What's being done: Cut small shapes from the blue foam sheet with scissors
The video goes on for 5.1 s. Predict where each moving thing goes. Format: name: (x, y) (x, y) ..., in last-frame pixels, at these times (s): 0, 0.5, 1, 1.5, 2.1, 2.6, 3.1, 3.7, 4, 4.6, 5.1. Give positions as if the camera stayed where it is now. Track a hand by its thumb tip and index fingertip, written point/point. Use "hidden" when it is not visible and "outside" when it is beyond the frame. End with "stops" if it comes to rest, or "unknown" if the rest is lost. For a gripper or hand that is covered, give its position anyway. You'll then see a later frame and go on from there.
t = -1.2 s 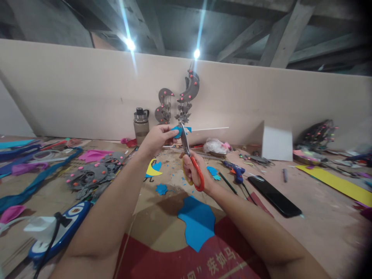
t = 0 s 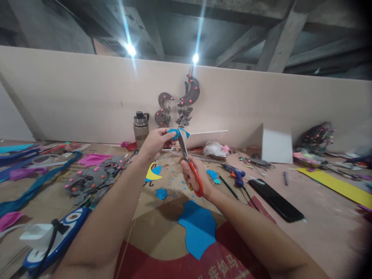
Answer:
red and yellow handled scissors: (188, 161) (188, 163) (194, 164) (197, 176) (191, 183) (191, 183) (190, 176) (192, 177) (198, 162) (193, 145) (191, 149)
small blue foam piece: (173, 134) (174, 135) (172, 135) (164, 155) (163, 161) (164, 159) (168, 162) (163, 153) (166, 150) (175, 126) (177, 131)
thin blue foam offcut: hidden hidden (176, 167) (176, 167) (194, 204) outside hidden hidden hidden hidden hidden
left hand: (179, 134)/(175, 136) (180, 135)/(176, 138) (176, 133)/(173, 136) (168, 154)/(164, 157) (165, 160)/(164, 160) (167, 162)/(167, 158) (168, 160)/(165, 161) (164, 153)/(161, 154) (166, 150)/(163, 151) (174, 125)/(170, 126) (176, 131)/(173, 132)
right hand: (181, 160)/(184, 167) (180, 161)/(182, 168) (184, 162)/(188, 165) (196, 176)/(201, 175) (175, 175)/(168, 167) outside/(216, 270) (189, 183)/(194, 181) (195, 181)/(199, 176) (200, 171)/(199, 157) (185, 149)/(185, 139) (183, 149)/(182, 154)

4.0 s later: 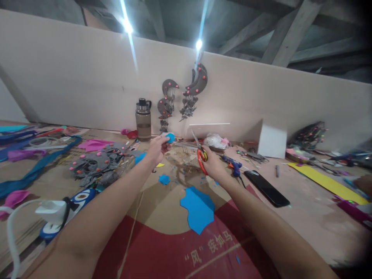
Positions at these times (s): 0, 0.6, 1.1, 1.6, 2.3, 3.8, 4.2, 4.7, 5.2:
red and yellow handled scissors: (200, 152) (199, 134) (198, 137) stops
small blue foam piece: (170, 138) (182, 114) (183, 120) (183, 119) (183, 119) (183, 121) (183, 121) (184, 120) (187, 121)
left hand: (170, 138)/(167, 139) (181, 114)/(176, 115) (183, 120)/(180, 120) (185, 118)/(179, 119) (185, 117)/(179, 120) (184, 120)/(179, 121) (183, 116)/(179, 119) (185, 116)/(179, 119) (188, 120)/(184, 118)
right hand: (201, 161)/(201, 147) (191, 138)/(191, 128) (190, 137)/(188, 143) (191, 136)/(189, 142) (191, 137)/(187, 142) (188, 138)/(188, 144) (188, 139)/(185, 142) (189, 139)/(187, 142) (191, 137)/(189, 141)

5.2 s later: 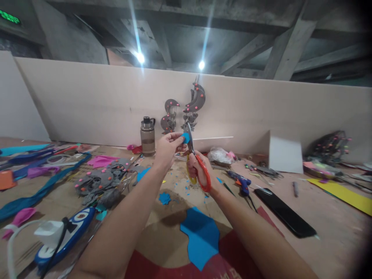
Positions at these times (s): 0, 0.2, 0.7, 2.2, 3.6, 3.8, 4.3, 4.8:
small blue foam piece: (185, 138) (187, 138) (188, 140) (178, 136) (179, 138) (179, 138) (179, 139) (182, 140)
left hand: (186, 137)/(182, 135) (188, 138)/(183, 136) (189, 139)/(182, 140) (181, 137)/(175, 133) (181, 138)/(177, 141) (181, 138)/(176, 140) (182, 138)/(176, 139) (184, 140)/(177, 142)

